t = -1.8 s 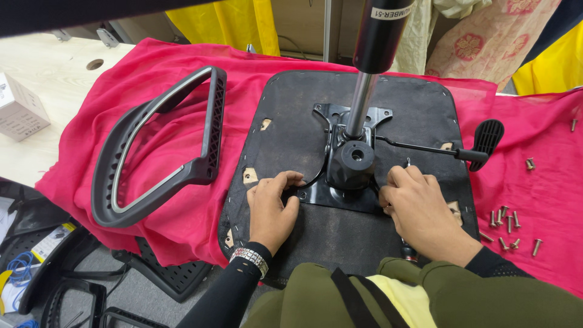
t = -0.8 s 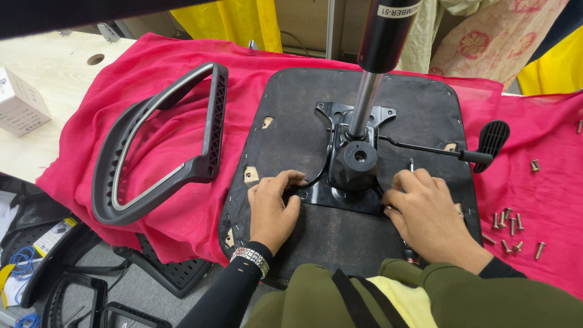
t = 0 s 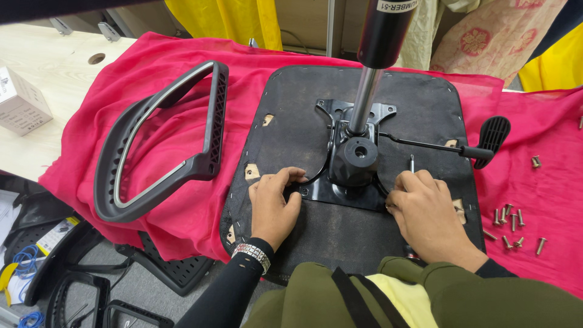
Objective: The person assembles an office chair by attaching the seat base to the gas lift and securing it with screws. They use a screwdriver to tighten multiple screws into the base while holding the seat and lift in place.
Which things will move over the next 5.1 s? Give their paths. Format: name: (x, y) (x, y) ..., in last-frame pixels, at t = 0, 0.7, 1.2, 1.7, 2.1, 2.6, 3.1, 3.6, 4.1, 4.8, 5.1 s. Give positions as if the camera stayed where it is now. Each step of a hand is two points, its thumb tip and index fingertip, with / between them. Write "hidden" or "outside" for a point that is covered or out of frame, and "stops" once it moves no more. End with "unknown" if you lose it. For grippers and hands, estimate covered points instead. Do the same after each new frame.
red and black screwdriver: (411, 251) (411, 251) (411, 251) (411, 251) (411, 251) (414, 223) (478, 175) (454, 178) (449, 175) (444, 172) (433, 167)
left hand: (294, 194)/(301, 174) (294, 198)/(301, 178) (294, 197)/(301, 177) (295, 196)/(302, 176) (296, 195)/(302, 175) (305, 199)/(308, 182) (395, 215)/(399, 200) (390, 215)/(392, 202) stops
right hand: (390, 211)/(388, 204) (388, 212)/(389, 208) (388, 213)/(391, 208) (392, 210)/(389, 205) (392, 210)/(394, 206) (426, 229)/(403, 215) (458, 182)/(471, 168) (439, 187)/(451, 168) (439, 185)/(449, 155) (429, 183)/(466, 126) (410, 177)/(448, 129)

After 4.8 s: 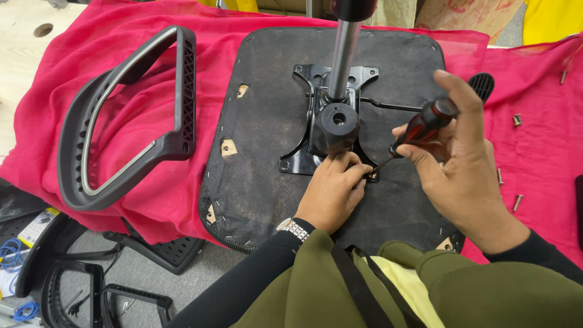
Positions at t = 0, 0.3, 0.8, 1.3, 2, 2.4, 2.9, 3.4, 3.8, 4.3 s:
red and black screwdriver: (414, 134) (403, 129) (405, 132) (416, 131) (414, 135) (409, 137) (402, 136) (404, 140) (396, 136) (402, 144)
left hand: (365, 184)/(369, 169) (364, 185)/(369, 169) (370, 186)/(375, 164) (407, 161)/(398, 134) (414, 159)/(409, 135) (412, 162)/(401, 137) (378, 184)/(376, 170) stops
right hand: (402, 148)/(440, 82) (382, 142)/(420, 86) (381, 144)/(427, 100) (397, 143)/(433, 102) (403, 144)/(422, 110) (402, 148)/(404, 116) (409, 143)/(403, 112) (401, 146)/(391, 123) (396, 135)/(384, 113) (412, 150)/(389, 135)

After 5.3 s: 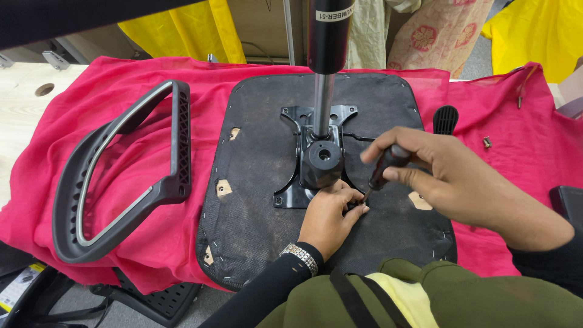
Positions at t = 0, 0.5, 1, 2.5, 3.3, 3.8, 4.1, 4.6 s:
red and black screwdriver: (381, 173) (375, 172) (379, 177) (379, 174) (386, 173) (389, 170) (394, 171) (388, 171)
right hand: (390, 175)/(369, 155) (378, 171)/(370, 149) (389, 177)/(363, 162) (395, 179)/(380, 150) (395, 179)/(384, 153) (391, 171)/(390, 147) (403, 168)/(396, 145) (390, 169)/(389, 145)

